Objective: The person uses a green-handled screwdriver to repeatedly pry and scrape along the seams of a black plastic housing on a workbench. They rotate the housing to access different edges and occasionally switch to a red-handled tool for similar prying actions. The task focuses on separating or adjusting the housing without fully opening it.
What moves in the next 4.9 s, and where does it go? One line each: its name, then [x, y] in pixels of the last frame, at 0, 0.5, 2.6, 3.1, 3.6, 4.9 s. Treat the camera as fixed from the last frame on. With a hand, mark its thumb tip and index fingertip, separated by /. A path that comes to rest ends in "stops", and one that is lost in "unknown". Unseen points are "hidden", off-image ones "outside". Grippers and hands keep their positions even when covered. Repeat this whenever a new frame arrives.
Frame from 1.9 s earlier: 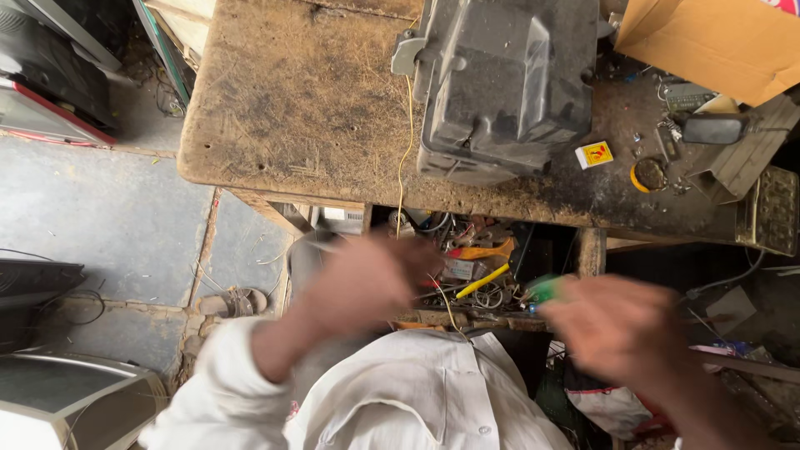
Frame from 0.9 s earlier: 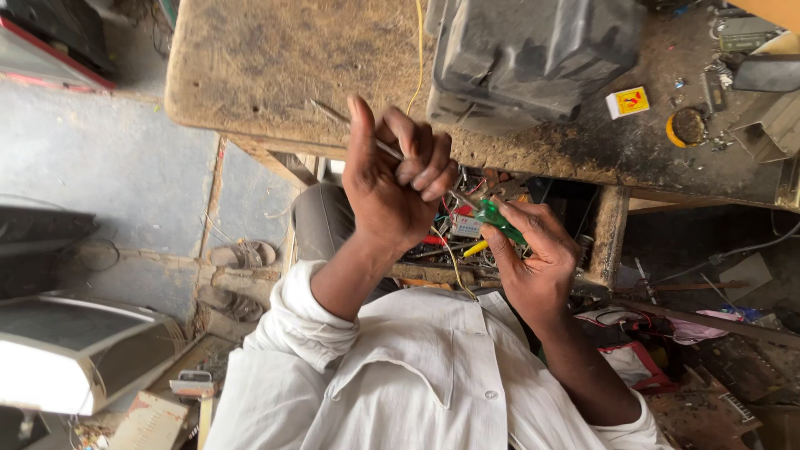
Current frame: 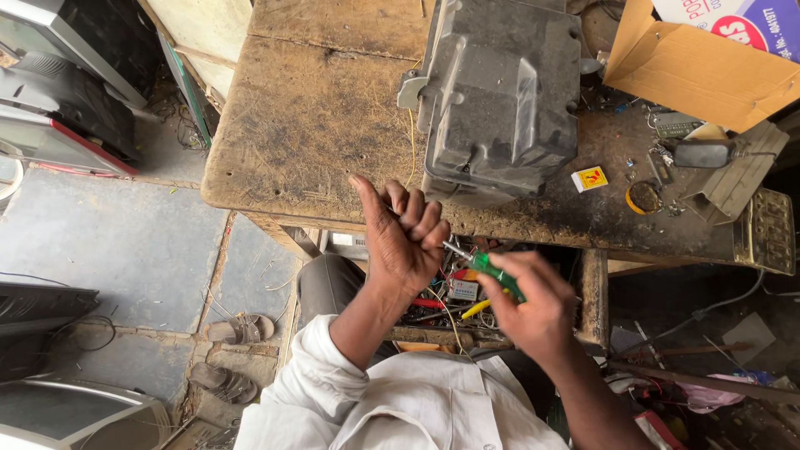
green-handled screwdriver: [465, 255] [523, 234] hidden [644, 194] [573, 101] [523, 153]
left hand: [349, 175]/[397, 210] [378, 190]/[430, 202] unknown
right hand: [485, 280]/[490, 264] [566, 250]/[602, 227] [714, 286]/[702, 268] [721, 186]/[710, 170] [612, 73]/[692, 2] [685, 82]/[628, 120]

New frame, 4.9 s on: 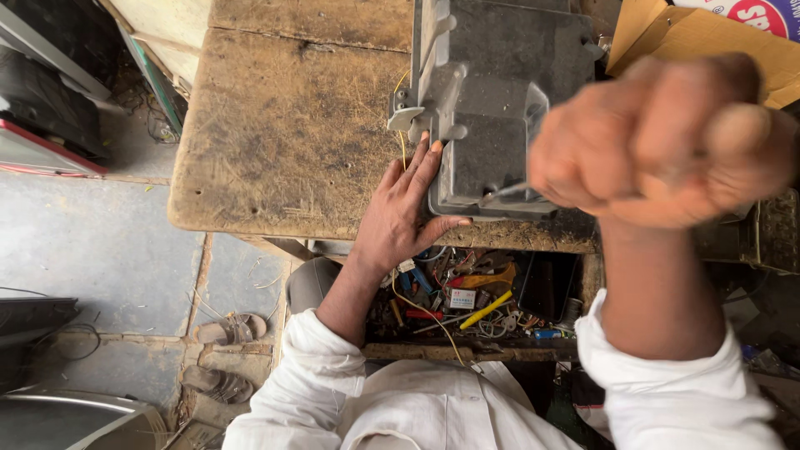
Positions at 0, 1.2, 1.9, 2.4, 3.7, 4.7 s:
green-handled screwdriver: [531, 185] [545, 186] [540, 155] [543, 165] [545, 155] [538, 151]
right hand: [731, 114]/[655, 151] [713, 78]/[613, 131] [627, 143]/[603, 115] [582, 142]/[606, 83] [549, 118]/[617, 43] [541, 146]/[631, 69]

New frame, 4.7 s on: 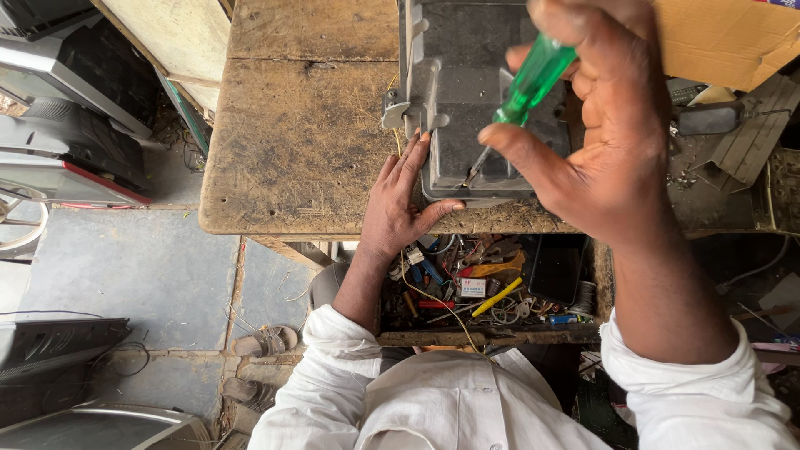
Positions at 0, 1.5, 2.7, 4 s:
green-handled screwdriver: [506, 121] [516, 139] [525, 130] [614, 162]
right hand: [512, 119]/[570, 36] [518, 133]/[577, 47] [539, 122]/[618, 35] [627, 168]/[705, 118]

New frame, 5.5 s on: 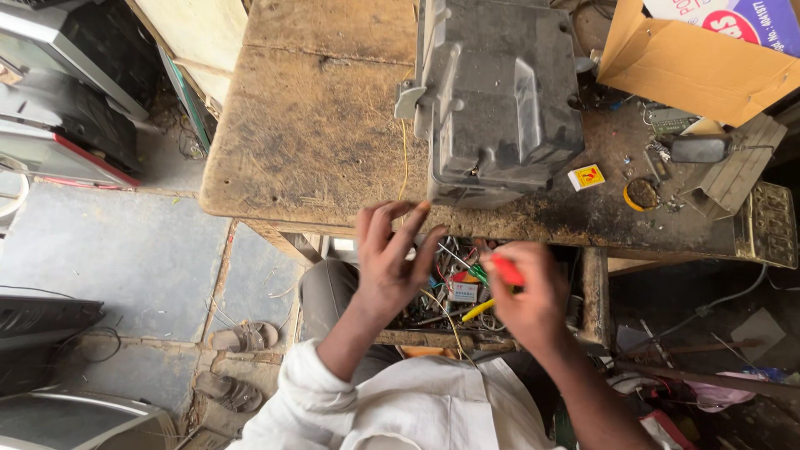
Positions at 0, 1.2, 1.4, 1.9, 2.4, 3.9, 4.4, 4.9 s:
green-handled screwdriver: [472, 267] [472, 267] [472, 267] [472, 267] [472, 267] [472, 267] [480, 270] [504, 265]
black plastic housing: [500, 100] [500, 100] [500, 100] [500, 100] [500, 100] [500, 100] [500, 100] [477, 80]
red-handled tool: [502, 266] [493, 216] [494, 215] [493, 214] [494, 215] [562, 248] [465, 294] [465, 294]
left hand: [439, 230]/[426, 202] [459, 210]/[471, 172] [461, 208]/[469, 170] [461, 204]/[464, 176] [475, 212]/[463, 175] [449, 210]/[403, 168] [473, 177]/[427, 137] [406, 154]/[385, 121]
right hand: [488, 263]/[501, 253] [476, 212]/[489, 206] [472, 209]/[485, 204] [475, 211]/[481, 209] [475, 217]/[481, 213] [545, 251]/[551, 240] [485, 288]/[491, 273] [526, 284]/[537, 268]

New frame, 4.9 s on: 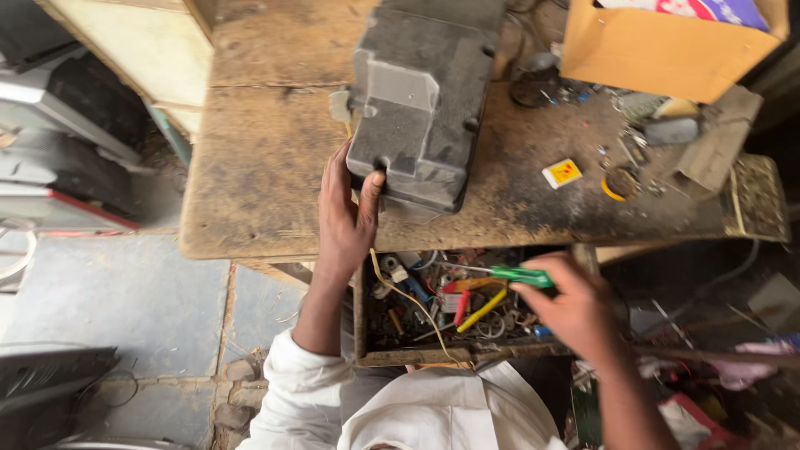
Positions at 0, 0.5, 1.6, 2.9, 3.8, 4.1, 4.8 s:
green-handled screwdriver: [492, 271] [630, 208] [314, 92] [314, 61] [318, 63] [309, 62] [315, 57]
black plastic housing: [425, 100] [418, 81] [412, 74] stops
left hand: [379, 174]/[355, 144] [405, 197]/[299, 136] [356, 176]/[298, 91] [355, 179]/[299, 93] [357, 176]/[296, 89] stops
right hand: [519, 286]/[528, 269] [703, 196]/[690, 178] [348, 71]/outside outside/[321, 15] [303, 13]/outside [304, 9]/outside [313, 12]/outside

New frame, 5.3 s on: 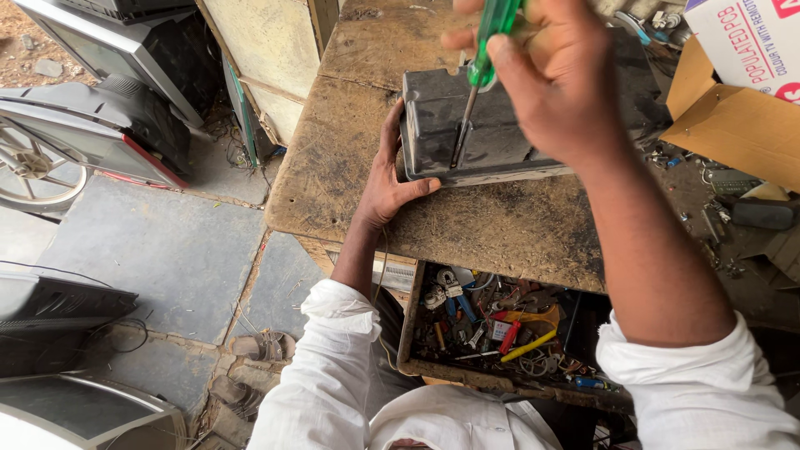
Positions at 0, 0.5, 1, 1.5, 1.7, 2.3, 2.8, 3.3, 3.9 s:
green-handled screwdriver: [479, 77] [479, 80] [483, 81] [482, 84] [483, 87] [490, 91] [496, 106] [542, 120] [525, 181]
right hand: [478, 49]/[486, 10] [473, 56]/[484, 36] [486, 50]/[498, 30] [479, 55]/[502, 4] [477, 71]/[504, 1] [488, 65]/[527, 0] [499, 92]/[538, 19] [557, 113]/[627, 68] [505, 167]/[515, 150]

